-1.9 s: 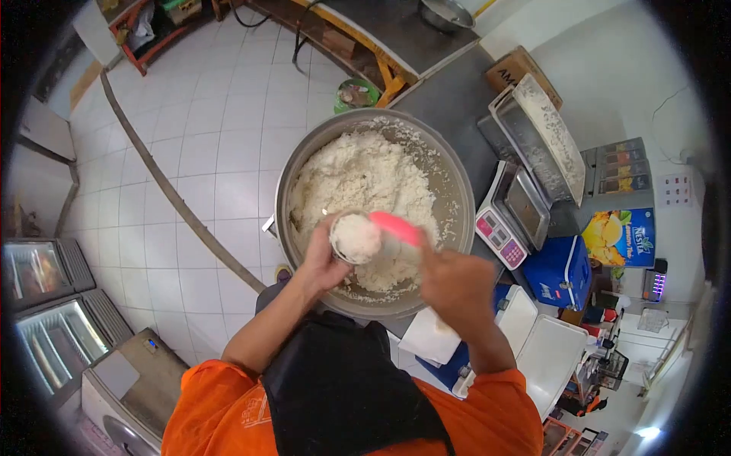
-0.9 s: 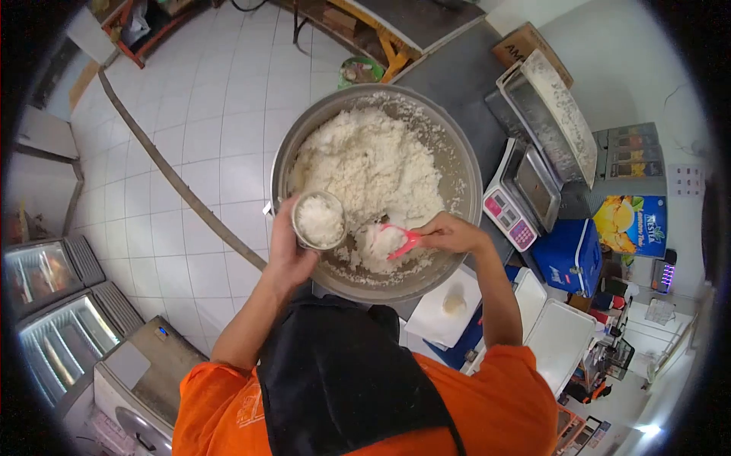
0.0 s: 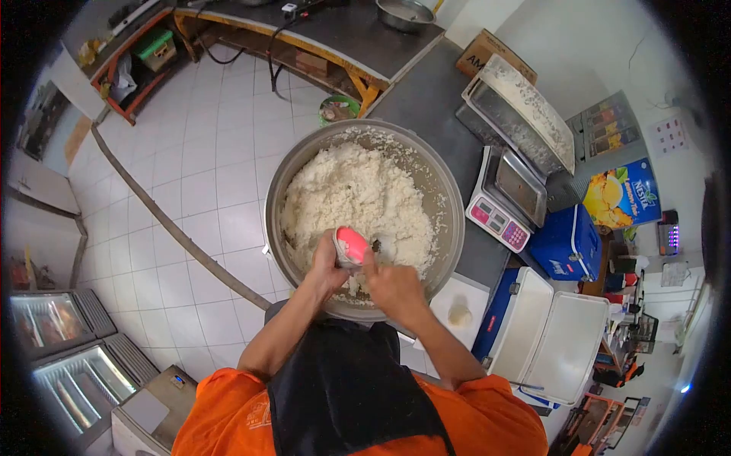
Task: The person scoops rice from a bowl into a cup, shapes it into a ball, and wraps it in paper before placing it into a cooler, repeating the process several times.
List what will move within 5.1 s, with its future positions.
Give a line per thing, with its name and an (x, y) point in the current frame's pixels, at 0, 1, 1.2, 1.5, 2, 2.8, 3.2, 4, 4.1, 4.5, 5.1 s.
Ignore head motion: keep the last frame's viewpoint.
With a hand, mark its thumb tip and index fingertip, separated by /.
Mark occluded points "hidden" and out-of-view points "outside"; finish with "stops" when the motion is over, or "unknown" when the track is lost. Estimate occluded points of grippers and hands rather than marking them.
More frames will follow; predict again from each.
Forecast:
small white cup: (346, 250) (346, 235) (347, 235) (353, 243) (358, 246) (351, 232) (323, 235) (409, 318) (430, 327) (420, 289) (420, 290)
pink rice paddle: (354, 246) (403, 233) (421, 231) (370, 239) (367, 240) (376, 238) (378, 224) (390, 267) stops
left hand: (339, 230)/(354, 232) (329, 215)/(350, 216) (328, 212)/(351, 212) (338, 221)/(362, 222) (348, 224)/(369, 227) (335, 213)/(358, 211) (304, 216)/(326, 211) (388, 289)/(407, 297) (386, 299)/(392, 296) (426, 345)/(424, 341) (433, 334)/(429, 332)
right hand: (377, 275)/(374, 248) (411, 256)/(403, 256) (435, 253)/(436, 249) (382, 256)/(381, 258) (383, 258)/(385, 267) (398, 255)/(390, 269) (399, 249)/(396, 241) (388, 341)/(463, 314) (412, 343)/(475, 324) (425, 298)/(451, 280) (487, 284)/(487, 280)

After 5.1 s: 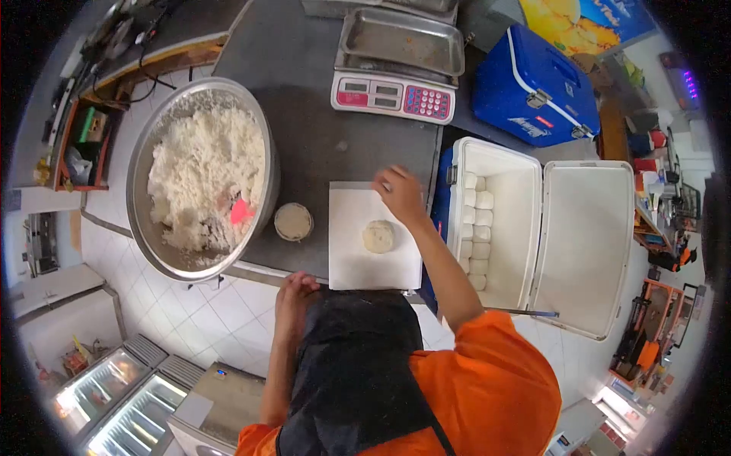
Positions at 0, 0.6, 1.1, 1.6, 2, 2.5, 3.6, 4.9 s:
white wrapping paper sheet: (375, 238) (377, 238) (379, 233) (381, 225) (379, 222) (381, 224) (375, 242) (381, 238)
left hand: (295, 277)/(303, 274) (368, 276)/(360, 258) (352, 265)/(355, 261) (358, 232)/(360, 218) (383, 260)/(385, 244) (380, 259)/(384, 244) (331, 258)/(344, 245) (361, 254)/(363, 239)
right hand: (376, 184)/(378, 179) (396, 268)/(400, 265) (407, 271)/(404, 260) (407, 214)/(404, 208) (400, 210)/(398, 202) (384, 201)/(391, 190) (395, 257)/(392, 247) (395, 259)/(399, 242)

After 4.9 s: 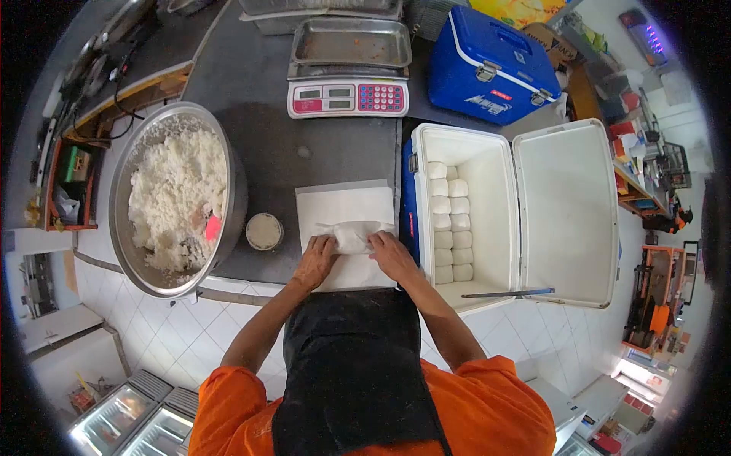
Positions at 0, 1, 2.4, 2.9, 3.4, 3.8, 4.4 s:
small white cup: (264, 231) (264, 231) (264, 231) (264, 231) (264, 231) (264, 233) (347, 240)
white wrapping paper sheet: (352, 237) (345, 238) (464, 164) (451, 175) (461, 168) hidden hidden
molded rice ball: (352, 237) (345, 238) (464, 164) (451, 175) (461, 168) hidden hidden
left hand: (334, 256)/(334, 240) (341, 261)/(336, 237) (445, 248)/(436, 234) (428, 265)/(421, 258) (313, 279)/(288, 286) (281, 239)/(241, 237) (336, 285)/(306, 247)
right hand: (370, 256)/(371, 239) (346, 256)/(361, 229) (462, 173)/(461, 161) (449, 175)/(446, 174) (448, 180)/(451, 179) (319, 257)/(321, 254) (352, 238)/(352, 226)

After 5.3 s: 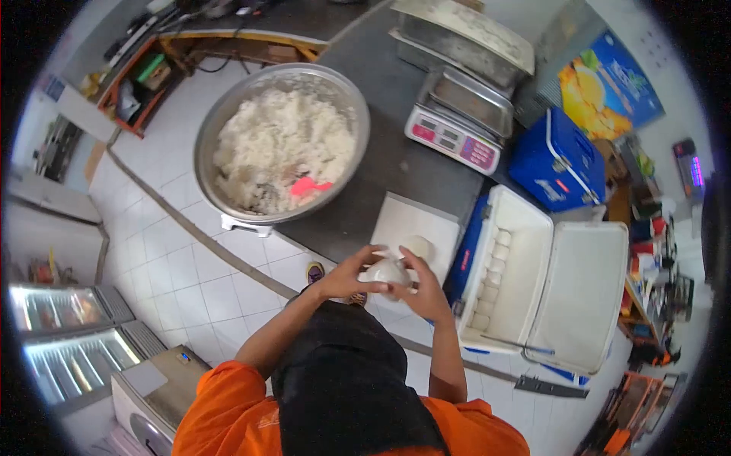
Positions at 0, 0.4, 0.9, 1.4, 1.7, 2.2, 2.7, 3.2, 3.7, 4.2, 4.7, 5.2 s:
small white cup: (387, 277) (249, 274) (189, 204) (193, 185) (192, 183) (193, 183) (193, 182) (191, 181) (190, 184) (175, 179) (169, 179) (166, 161)
pink rice paddle: (308, 187) (300, 184) (297, 155) (285, 142) (285, 149) (288, 148) (290, 163) (278, 178) (292, 206) (276, 168) (285, 206) (278, 173)
left hand: (386, 288)/(384, 252) (231, 267)/(265, 260) (182, 199)/(188, 198) (202, 182)/(195, 181) (203, 182)/(193, 178) (203, 184)/(193, 178) (204, 182)/(194, 177) (200, 180)/(193, 175) (193, 187)/(188, 183) (172, 177)/(175, 175) (158, 179)/(168, 179) (154, 159)/(170, 157)
right hand: (391, 287)/(402, 251) (294, 173)/(297, 168) (284, 151)/(289, 148) (276, 125)/(279, 128) (276, 140)/(278, 142) (277, 134)/(278, 132) (276, 148)/(281, 151) (268, 161)/(266, 159) (276, 190)/(271, 194) (262, 154)/(259, 149) (275, 191)/(282, 195) (261, 154)/(268, 154)

